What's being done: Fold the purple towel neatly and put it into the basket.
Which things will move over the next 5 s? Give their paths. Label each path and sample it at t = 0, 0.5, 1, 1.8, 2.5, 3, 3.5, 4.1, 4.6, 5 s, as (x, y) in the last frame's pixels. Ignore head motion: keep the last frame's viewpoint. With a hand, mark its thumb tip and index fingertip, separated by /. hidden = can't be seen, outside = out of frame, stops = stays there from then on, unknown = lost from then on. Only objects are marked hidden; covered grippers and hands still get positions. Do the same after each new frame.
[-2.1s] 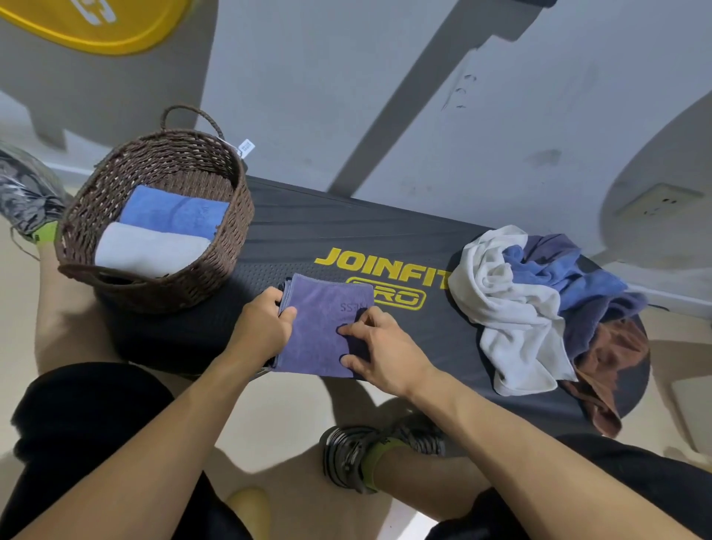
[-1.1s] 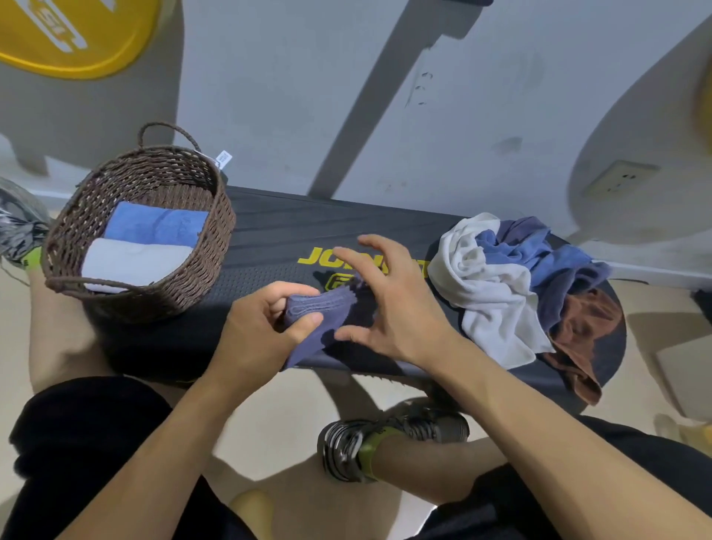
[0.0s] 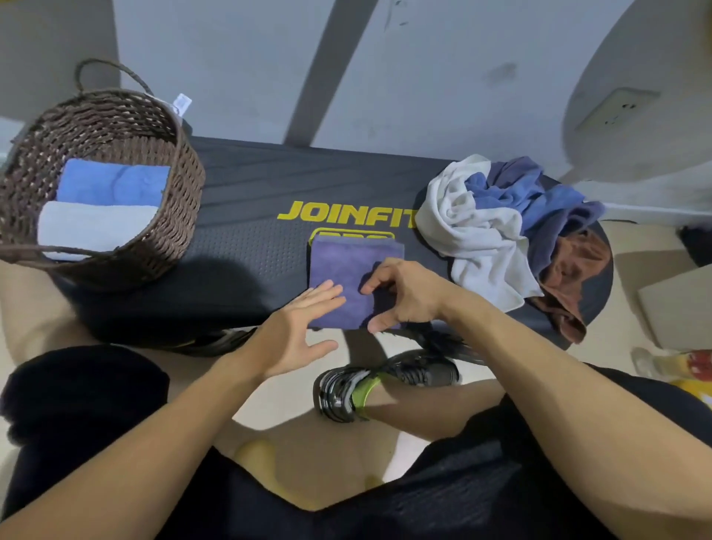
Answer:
purple towel: (352, 278) (348, 279) (349, 275) (352, 268) (353, 267) (356, 258) (360, 251) (230, 233) (110, 119) (116, 132)
left hand: (335, 343)/(342, 294) (321, 301)/(327, 292) (322, 272)/(302, 279) (321, 250)/(303, 263) (319, 246)/(293, 265) (339, 240)/(333, 251) (360, 248)/(360, 217) (200, 181)/(222, 184) (71, 99)/(78, 102) (86, 111)/(85, 116)
right hand: (368, 329)/(363, 292) (377, 336)/(370, 298) (374, 271)/(394, 281) (395, 255)/(401, 267) (387, 253)/(401, 260) (391, 253)/(401, 263) (352, 267)/(364, 210) (261, 236)/(268, 245) (141, 112)/(144, 108) (149, 127)/(139, 119)

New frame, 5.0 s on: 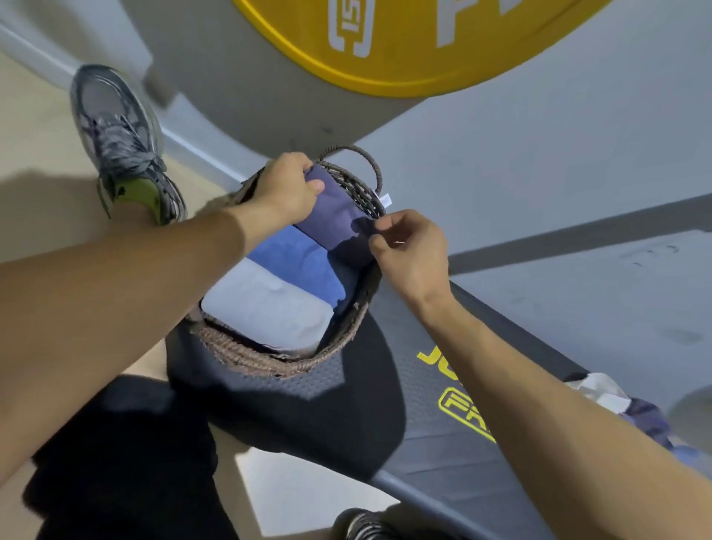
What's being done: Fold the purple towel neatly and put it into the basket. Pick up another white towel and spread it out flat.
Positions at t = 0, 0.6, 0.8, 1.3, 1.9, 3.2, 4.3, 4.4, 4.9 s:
purple towel: (337, 218) (337, 226) (338, 226) (310, 217) (315, 222) hidden (327, 235) stops
white towel: (599, 392) (599, 392) (599, 392) hidden hidden (652, 530) outside (565, 524) outside
blue towel: (692, 459) (692, 459) (692, 459) hidden hidden (685, 497) outside stops
left hand: (316, 180)/(307, 180) (341, 249)/(351, 223) (326, 240)/(336, 217) (296, 239)/(296, 230) (304, 227)/(312, 204) (633, 525)/(623, 505) (531, 509)/(505, 508) (522, 503)/(501, 494) (514, 455)/(505, 464)
right hand: (382, 240)/(378, 231) (377, 258)/(388, 245) (379, 258)/(389, 245) (343, 255)/(341, 239) (328, 253)/(335, 219) (666, 527)/(673, 539) (537, 516)/(530, 511) (545, 498)/(540, 491) (551, 472)/(562, 491)

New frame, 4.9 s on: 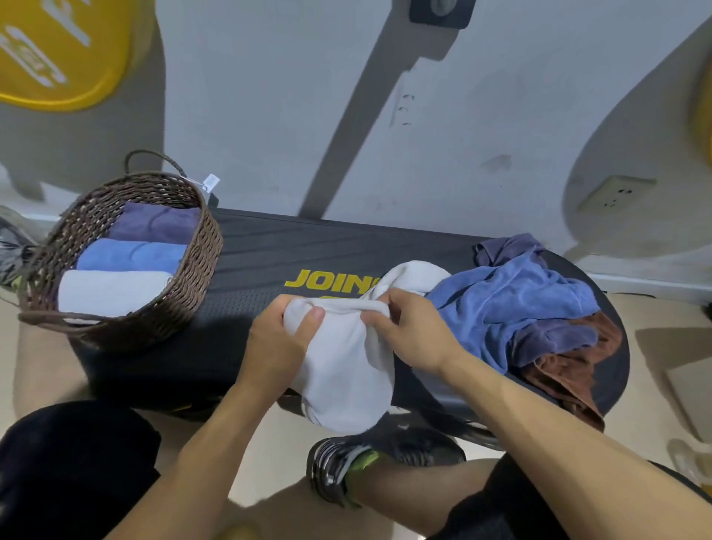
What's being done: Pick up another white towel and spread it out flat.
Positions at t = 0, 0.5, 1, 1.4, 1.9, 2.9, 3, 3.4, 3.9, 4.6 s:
white towel: (347, 354) (283, 287) (339, 298) (363, 325) (324, 307) (289, 356) (303, 349) (332, 340) (335, 331) (328, 324)
left hand: (318, 308)/(310, 317) (250, 205)/(245, 235) (285, 209)/(257, 199) (355, 290)/(342, 279) (306, 255)/(307, 259) (278, 289)/(273, 284) (300, 280)/(298, 277) (353, 276)/(362, 252) (290, 295)/(296, 296) (269, 250)/(280, 246)
right hand: (365, 310)/(381, 321) (327, 236)/(346, 245) (368, 220)/(372, 238) (344, 268)/(340, 276) (314, 246)/(319, 257) (348, 372)/(356, 364) (361, 348)/(376, 346) (342, 248)/(348, 256) (388, 242)/(395, 257) (413, 261)/(417, 272)

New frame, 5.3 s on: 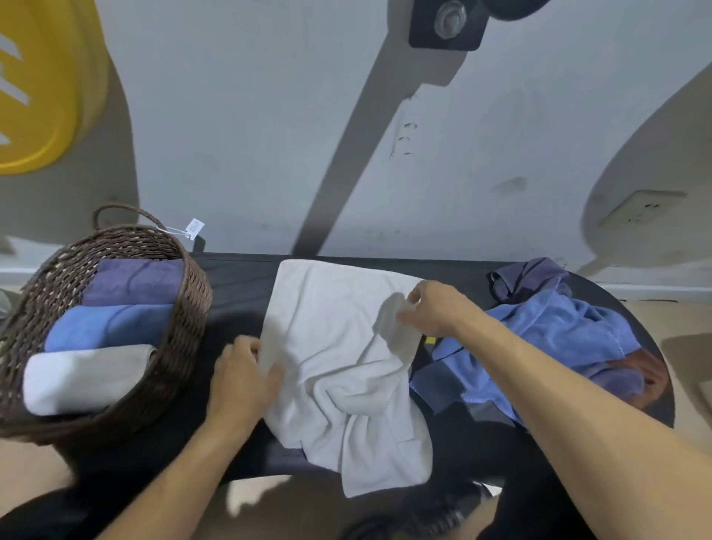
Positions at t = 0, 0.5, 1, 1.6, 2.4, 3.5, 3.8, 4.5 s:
white towel: (345, 365) (342, 366) (339, 368) (339, 359) (328, 413) (331, 394) (337, 364) (342, 353)
left hand: (280, 365)/(259, 350) (314, 432)/(298, 453) (264, 382)/(250, 390) (318, 440)/(290, 433) (365, 503)/(362, 502) (220, 354)/(233, 363) (275, 297)/(253, 283) (273, 412)/(262, 413)
right hand: (402, 311)/(413, 304) (358, 432)/(366, 416) (418, 331)/(407, 329) (358, 446)/(346, 388) (353, 415)/(372, 407) (397, 365)/(402, 385) (419, 298)/(411, 279) (400, 419)/(413, 411)

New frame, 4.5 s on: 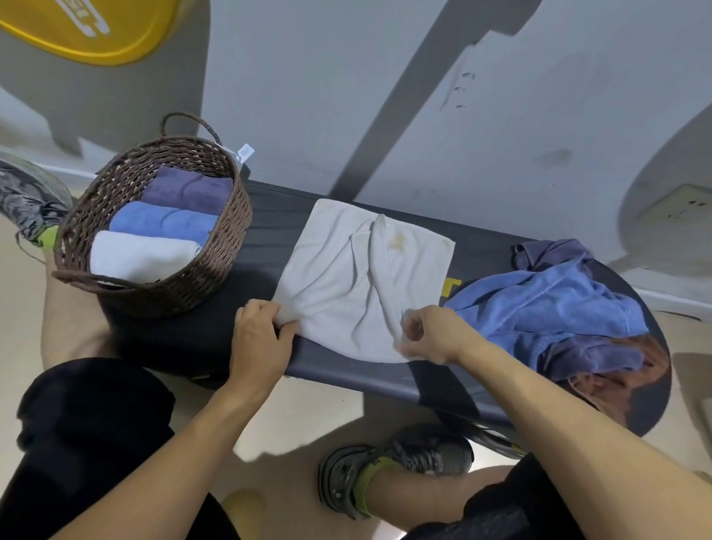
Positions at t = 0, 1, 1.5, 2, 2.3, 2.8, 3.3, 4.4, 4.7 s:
white towel: (363, 282) (349, 306) (339, 299) (330, 305) (323, 299) (313, 301) (313, 301) (323, 297) (318, 296)
left hand: (292, 320)/(283, 319) (281, 337)/(274, 329) (254, 335)/(265, 323) (261, 347)/(264, 337) (240, 327)/(249, 322) (242, 343)/(236, 345) (245, 340)/(234, 348) (241, 338)/(231, 346) (233, 337)/(219, 336)
right hand: (404, 348)/(418, 343) (373, 257)/(369, 256) (342, 229)/(343, 228) (313, 221)/(315, 220) (309, 215)/(315, 218) (295, 212)/(297, 208) (304, 219)/(306, 211) (304, 211)/(308, 208) (295, 205)/(298, 206)

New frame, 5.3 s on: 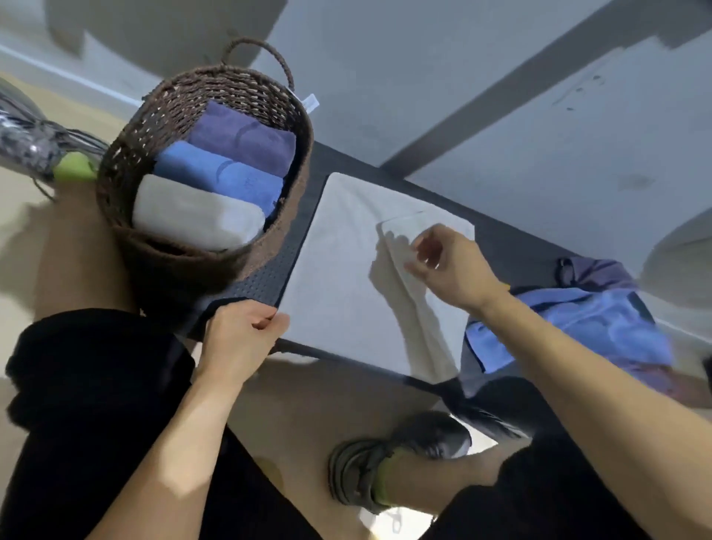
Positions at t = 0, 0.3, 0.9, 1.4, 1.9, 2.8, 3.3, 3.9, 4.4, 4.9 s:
white towel: (373, 276) (386, 281) (399, 291) (377, 286) (383, 285) (379, 283) (382, 280) (384, 278) (385, 273) (388, 272)
left hand: (282, 315)/(277, 327) (287, 318)/(278, 318) (285, 311)/(271, 297) (364, 230)/(359, 206) (364, 194)/(375, 176) (365, 183)/(359, 179) (355, 188)/(350, 178) (351, 173)/(348, 174) (355, 166)/(346, 175) (360, 168)/(353, 171)
right hand: (412, 263)/(417, 253) (433, 369)/(450, 363) (464, 392)/(488, 402) (386, 266)/(407, 249) (478, 233)/(483, 244) (477, 219)/(479, 223) (465, 217)/(474, 215) (485, 216)/(483, 234) (483, 212)/(484, 237) (488, 211)/(488, 234)

